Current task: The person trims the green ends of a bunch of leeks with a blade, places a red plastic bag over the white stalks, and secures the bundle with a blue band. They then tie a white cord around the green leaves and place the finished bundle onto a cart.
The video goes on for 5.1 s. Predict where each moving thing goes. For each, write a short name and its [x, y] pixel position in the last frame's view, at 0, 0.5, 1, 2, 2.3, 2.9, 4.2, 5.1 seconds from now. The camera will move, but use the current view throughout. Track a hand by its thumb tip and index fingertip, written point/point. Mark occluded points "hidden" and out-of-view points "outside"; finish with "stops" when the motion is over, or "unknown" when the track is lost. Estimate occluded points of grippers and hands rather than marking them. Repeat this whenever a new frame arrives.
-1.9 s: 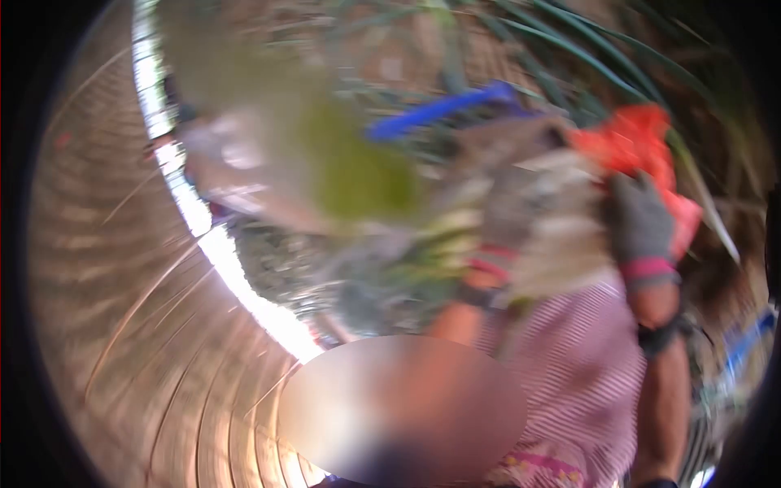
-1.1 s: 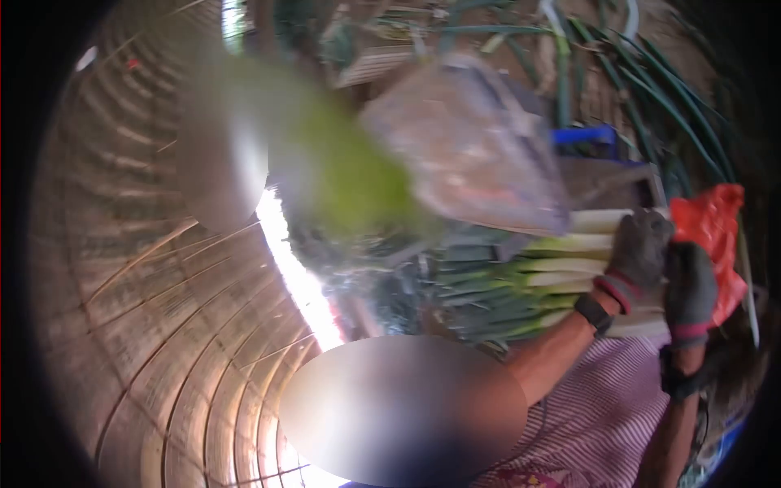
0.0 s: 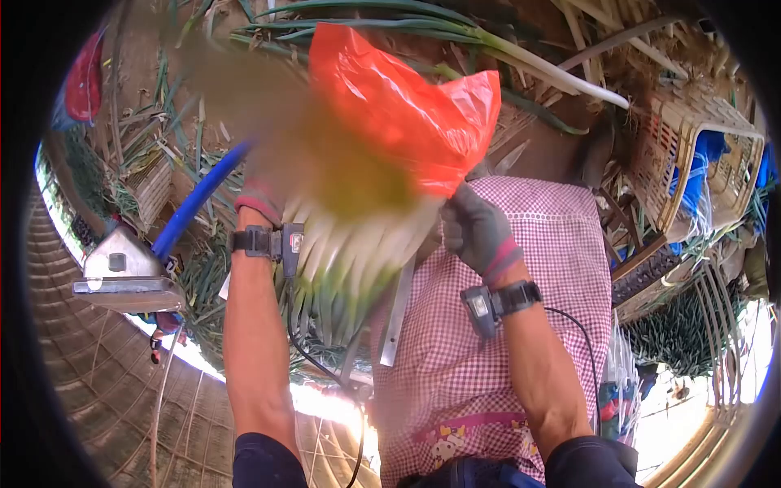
red plastic bag: [409, 112] [404, 122] [376, 140] [407, 138] stops
blue mesh bag with white drawstring: hidden hidden hidden [702, 171] [747, 203] [770, 258] [545, 165] [383, 178]
left hand: [302, 153]/[302, 147] [293, 159]/[299, 147] [283, 158]/[285, 141] [596, 269]/[585, 261] [732, 243]/[726, 212] [722, 204]/[726, 177] [492, 216]/[500, 205] [443, 237]/[434, 234]
right hand: [460, 182]/[446, 198] [444, 214]/[438, 221] [438, 224]/[437, 226] [709, 171]/[709, 166] [749, 221]/[746, 221] unknown

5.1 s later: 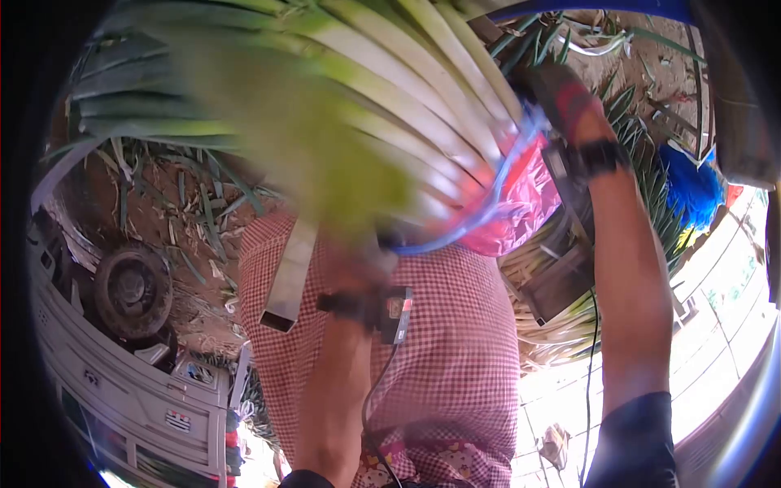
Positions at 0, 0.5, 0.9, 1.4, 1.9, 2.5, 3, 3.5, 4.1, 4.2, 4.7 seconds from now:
bunch of trimmed leeks: [348, 110] [348, 110] [348, 110] [348, 110] [348, 110] [315, 77] [343, 107] [337, 131] [381, 243] [363, 270] [345, 304]
red plastic bag: [506, 201] [506, 201] [506, 201] [506, 201] [506, 201] [547, 192] [479, 249] [528, 187] [529, 254] [492, 265] [413, 244]
blue mesh bag with white drawstring: [494, 195] [481, 192] [568, 149] [589, 161] [535, 143] [472, 136] [439, 89] [615, 179] [578, 402] [525, 375] [437, 291]
left hand: [387, 223]/[386, 212] [324, 285]/[338, 283] [426, 231]/[438, 212] [488, 172]/[467, 175] [408, 101]/[371, 121] [201, 176]/[212, 181] [169, 199]/[172, 198] [169, 322]/[173, 319] [173, 343]/[176, 336] [173, 347]/[175, 340] [252, 379]/[249, 371]
right hand: [524, 83]/[522, 80] [502, 158]/[521, 150] [488, 226]/[511, 227] [454, 246]/[502, 166] [392, 131]/[398, 67] [460, 60]/[445, 66] [474, 49]/[449, 90] [654, 168]/[620, 224] [562, 422]/[543, 409] [505, 390]/[491, 376] [402, 324]/[392, 323]

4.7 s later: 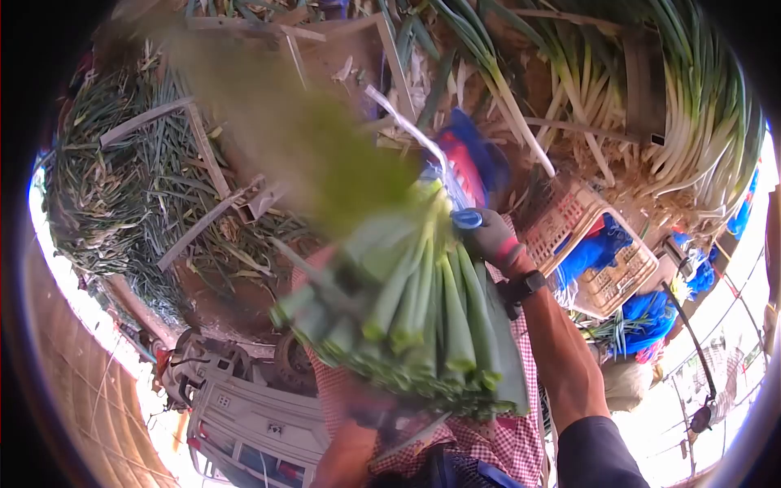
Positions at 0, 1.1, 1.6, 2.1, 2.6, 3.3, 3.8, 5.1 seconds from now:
bunch of trimmed leeks: [421, 244] [443, 262] [443, 252] [449, 261] [458, 261] [538, 290] [581, 267] [612, 248]
red plastic bag: [464, 161] [469, 165] [472, 162] [488, 167] [502, 170] hidden hidden hidden
blue mesh bag with white drawstring: [466, 168] [479, 176] [483, 173] [486, 187] [492, 213] [615, 268] [667, 291] [661, 328]
loose green leek leaf: hidden hidden hidden hidden hidden [594, 483] [620, 472] [698, 430]
left hand: [363, 351]/[366, 348] [466, 193]/[446, 181] [450, 191]/[451, 183] [376, 290]/[370, 291] [371, 275]/[366, 272] [372, 470]/[348, 458] outside/[450, 481] [492, 468]/[506, 463]
right hand: [453, 221]/[450, 229] [490, 242]/[488, 241] [498, 228]/[494, 230] [486, 253]/[487, 241] [517, 298]/[518, 306] [608, 298]/[605, 298] [590, 384]/[576, 389] [667, 431]/[671, 423]

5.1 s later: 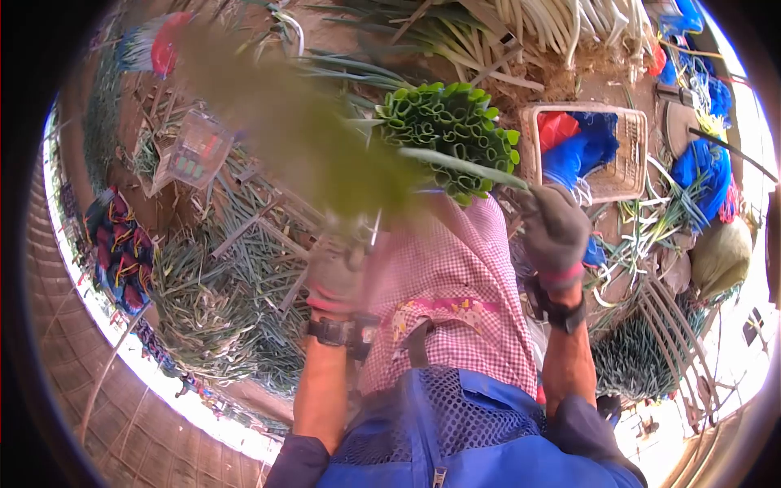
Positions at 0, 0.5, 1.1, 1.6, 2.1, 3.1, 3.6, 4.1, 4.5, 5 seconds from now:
bunch of trimmed leeks: [447, 140] [424, 143] [401, 179] [405, 181] [424, 192] [386, 227] [354, 295] [359, 293] [363, 291] outside
blue mesh bag with white drawstring: [439, 152] [394, 156] [367, 167] [368, 169] [394, 158] [362, 212] [333, 277] [348, 282] [362, 288] outside
loose green leek leaf: [466, 168] [486, 157] [275, 77] [382, 34] hidden hidden hidden hidden hidden hidden
left hand: [356, 241]/[356, 235] [362, 237]/[369, 236] [371, 266]/[375, 260] [357, 273]/[366, 275] [341, 268]/[342, 266] [311, 340]/[302, 328] [292, 334]/[290, 313] [331, 435]/[369, 398] [331, 356]/[350, 380] outside
right hand: [523, 197]/[525, 190] [423, 168]/[432, 155] [345, 139]/[336, 110] [404, 106]/[411, 89] [455, 174]/[463, 156] [345, 265]/[347, 262] [331, 328]/[338, 325] unknown

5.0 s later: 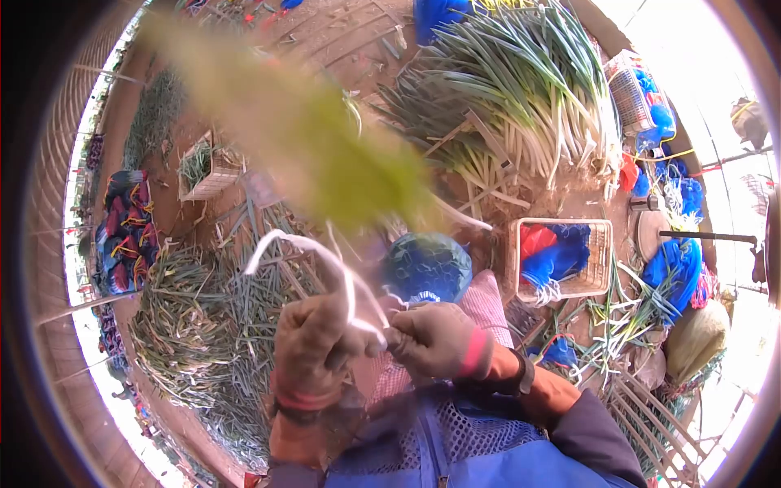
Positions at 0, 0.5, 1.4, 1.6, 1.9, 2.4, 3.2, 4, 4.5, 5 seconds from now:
bunch of trimmed leeks: [427, 268] [437, 253] [433, 237] [419, 246] [420, 245] [427, 242] [401, 252] [399, 295] [394, 318] [398, 308]
blue mesh bag with white drawstring: [427, 268] [437, 253] [438, 226] [421, 234] [423, 233] [427, 242] [401, 252] [399, 295] [394, 318] [398, 308]
left hand: [325, 294]/[336, 352] [340, 288]/[359, 305] [422, 271]/[391, 240] [393, 273]/[370, 252] [382, 276]/[382, 266] [414, 272]/[411, 279] [421, 271]/[429, 275] [432, 291]/[436, 288] [409, 302]/[417, 298] [406, 290]/[405, 294]
right hand: [386, 339]/[396, 341] [400, 311]/[416, 318] [362, 309]/[372, 313] [338, 290]/[346, 298] [318, 201]/[314, 221] [457, 250]/[455, 254] [428, 271]/[439, 269] [432, 289]/[432, 280] [428, 283]/[424, 277] [438, 273]/[432, 273]

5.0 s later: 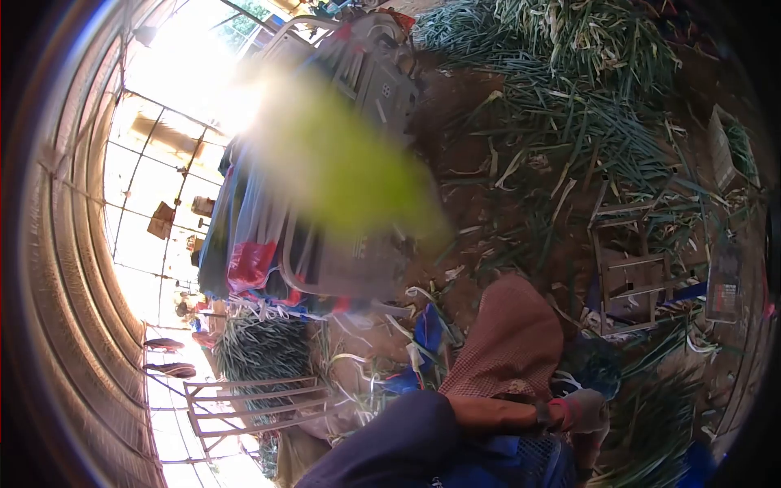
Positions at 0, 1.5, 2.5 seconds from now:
bunch of trimmed leeks: [589, 366] [616, 423] [496, 176]
blue mesh bag with white drawstring: [589, 366] [616, 423] [486, 173]
left hand: [606, 409]/[601, 395] [611, 430]/[605, 415] [373, 118]/[369, 122]
right hand: [586, 413]/[588, 403] [556, 454]/[552, 450] [653, 236]/[642, 235]

